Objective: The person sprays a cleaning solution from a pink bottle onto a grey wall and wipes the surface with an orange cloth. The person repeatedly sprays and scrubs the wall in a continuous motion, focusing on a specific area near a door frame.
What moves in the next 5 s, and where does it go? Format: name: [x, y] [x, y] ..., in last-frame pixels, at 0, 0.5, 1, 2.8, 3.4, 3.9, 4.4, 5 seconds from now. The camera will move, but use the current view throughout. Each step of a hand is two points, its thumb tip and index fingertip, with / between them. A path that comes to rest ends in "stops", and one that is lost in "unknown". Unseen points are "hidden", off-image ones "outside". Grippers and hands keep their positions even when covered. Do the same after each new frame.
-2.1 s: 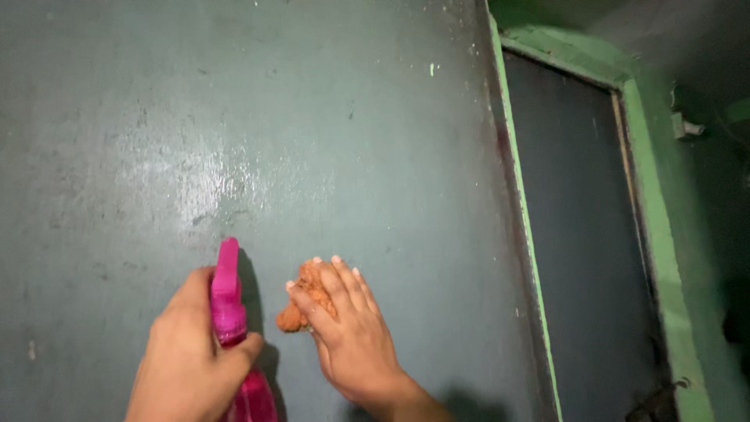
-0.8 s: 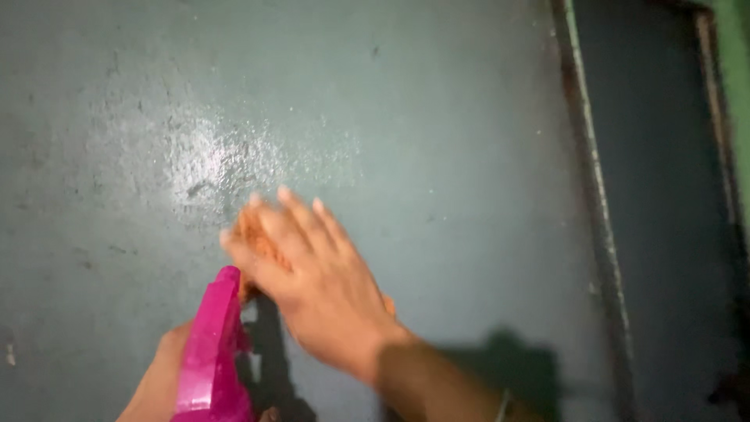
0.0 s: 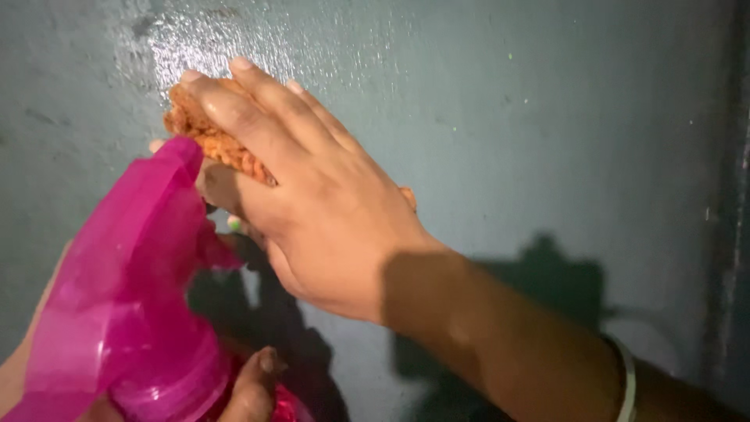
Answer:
pink spray bottle: [146, 316] [201, 292] [225, 266] [138, 294] [224, 291] [197, 290] [204, 300] [195, 314]
orange cloth: [223, 135] [239, 134] outside outside [405, 68] [339, 243] outside outside
left hand: [283, 340]/[201, 239] [276, 320]/[213, 188] [274, 292]/[240, 200] [263, 314]/[210, 164] [271, 330]/[232, 192] [282, 326]/[239, 188] [277, 346]/[235, 214] [270, 352]/[223, 200]
right hand: [260, 205]/[186, 168] [278, 205]/[196, 147] [255, 13]/outside outside [414, 110]/[383, 76] [368, 255]/[322, 241] [409, 27]/outside [440, 23]/outside

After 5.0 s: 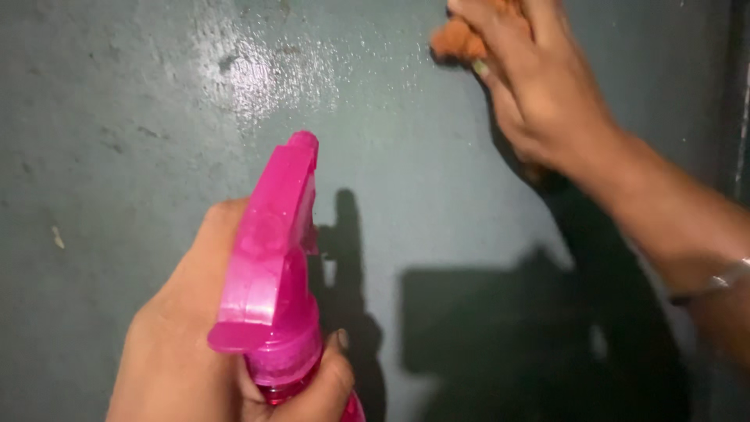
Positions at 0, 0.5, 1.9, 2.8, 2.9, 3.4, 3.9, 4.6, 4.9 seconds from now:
pink spray bottle: [279, 299] [268, 298] [332, 284] [314, 299] [311, 301] [321, 304] [324, 308] [335, 286] [343, 287]
orange cloth: [471, 33] [410, 213] [420, 157] [521, 68] [474, 77] [486, 39] [385, 251] [390, 209] [478, 140]
left hand: [333, 332]/[299, 211] [322, 333]/[290, 209] [368, 314]/[343, 205] [348, 321]/[307, 210] [350, 324]/[311, 210] [353, 327]/[325, 201] [365, 332]/[331, 194] [369, 303]/[334, 176] [372, 304]/[337, 188]
right hand: [463, 65]/[437, 14] [426, 227]/[386, 213] [431, 178]/[391, 160] outside outside [491, 64]/[459, 26] [404, 263]/[362, 239] [410, 240]/[373, 210] [480, 169]/[452, 144]

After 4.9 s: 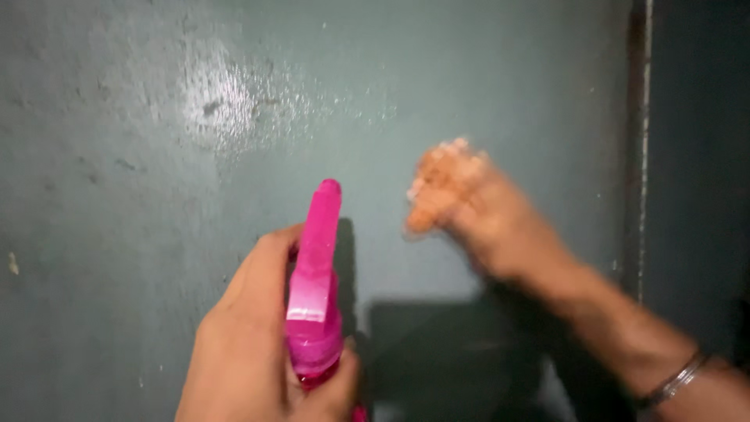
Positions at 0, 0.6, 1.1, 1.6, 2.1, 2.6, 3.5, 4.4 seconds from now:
pink spray bottle: [314, 319] [331, 320] [333, 308] [328, 301] stops
orange cloth: [436, 190] [417, 211] [371, 214] [414, 97] [405, 111] [400, 121] stops
left hand: [339, 334]/[313, 229] [347, 338]/[332, 244] [353, 321]/[334, 221] [340, 322]/[324, 231] [331, 329]/[315, 234] [329, 333]/[313, 233] [335, 328]/[314, 229] [341, 330]/[312, 232]
right hand: [438, 214]/[415, 192] [422, 231]/[394, 204] [373, 236]/[345, 204] [420, 139]/[397, 88] [410, 152]/[386, 105] [403, 161]/[380, 111] [392, 162]/[382, 110] [391, 169]/[383, 115]

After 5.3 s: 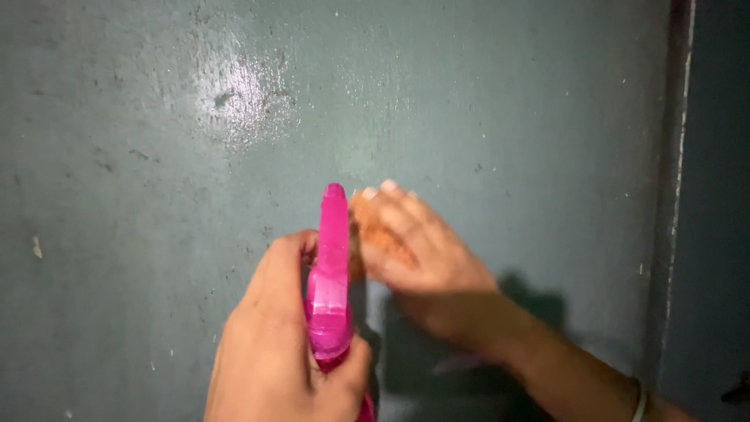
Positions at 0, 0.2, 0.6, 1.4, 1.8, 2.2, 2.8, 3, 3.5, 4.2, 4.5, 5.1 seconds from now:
pink spray bottle: [330, 311] [331, 313] [334, 312] [326, 315] [325, 314] [327, 318] [331, 320] [331, 319] [329, 315] [331, 314] [308, 298] [292, 283]
orange cloth: [375, 232] [371, 235] [348, 116] [325, 152] [348, 122] [353, 124] [353, 130] [353, 131] [354, 133] [354, 132] [395, 25] [338, 114]
left hand: [351, 327]/[323, 237] [351, 331]/[322, 236] [353, 332]/[321, 239] [348, 334]/[313, 240] [348, 334]/[313, 241] [352, 335]/[312, 241] [352, 336]/[321, 241] [354, 336]/[320, 242] [352, 334]/[318, 238] [349, 334]/[321, 241] [332, 314]/[298, 215] [316, 302]/[285, 209]
right hand: [383, 265]/[352, 233] [375, 261]/[342, 236] [359, 146]/[322, 108] [338, 183]/[297, 150] [358, 163]/[321, 120] [364, 167]/[330, 116] [361, 171]/[329, 121] [362, 173]/[329, 122] [362, 173]/[330, 123] [366, 161]/[334, 115] [398, 57]/[392, 2] [345, 148]/[311, 104]

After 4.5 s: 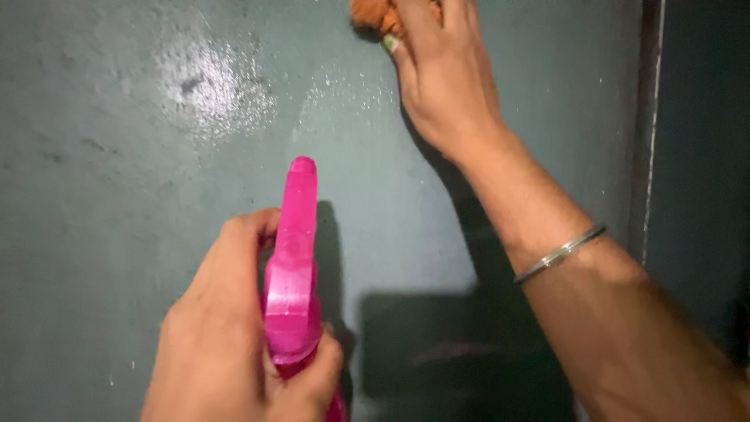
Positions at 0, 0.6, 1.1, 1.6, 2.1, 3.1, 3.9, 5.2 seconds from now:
pink spray bottle: [293, 302] [275, 287] [273, 288] [280, 290] [283, 280] [281, 292] [287, 295] [248, 301]
orange cloth: [384, 14] [325, 106] [309, 47] [307, 37] [303, 33] [297, 48] [305, 63] [374, 92]
left hand: [319, 319]/[282, 212] [302, 307]/[268, 206] [293, 316]/[267, 203] [284, 315]/[269, 214] [289, 297]/[270, 207] [308, 315]/[274, 211] [315, 319]/[276, 211] [271, 323]/[225, 199]
right hand: [386, 49]/outside [332, 142]/[296, 94] [323, 80]/[300, 31] [324, 79]/[291, 26] [310, 83]/[279, 20] [327, 66]/[318, 35] [321, 95]/[291, 53] [378, 138]/[358, 84]

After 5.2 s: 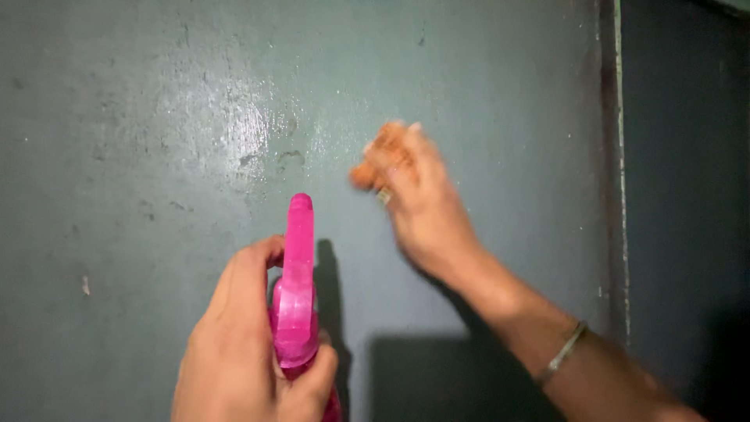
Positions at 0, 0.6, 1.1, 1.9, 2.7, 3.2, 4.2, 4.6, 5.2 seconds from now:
pink spray bottle: [296, 319] [303, 322] [301, 324] [292, 314] [294, 340] [294, 351] [280, 333] [246, 304] [261, 306]
orange cloth: [382, 159] [416, 122] [451, 182] [390, 221] [391, 279] [415, 227] [326, 199] [520, 143] [360, 229]
left hand: [313, 336]/[281, 245] [317, 334]/[286, 242] [320, 341]/[283, 245] [317, 328]/[277, 232] [314, 355]/[285, 262] [313, 372]/[287, 271] [300, 363]/[269, 275] [277, 311]/[230, 214] [288, 315]/[251, 215]
right hand: [385, 192]/[370, 155] [422, 152]/[407, 111] [459, 206]/[438, 175] [397, 240]/[371, 225] [406, 297]/[373, 276] [416, 260]/[399, 221] [344, 218]/[298, 193] [510, 164]/[516, 122] [362, 228]/[355, 203]

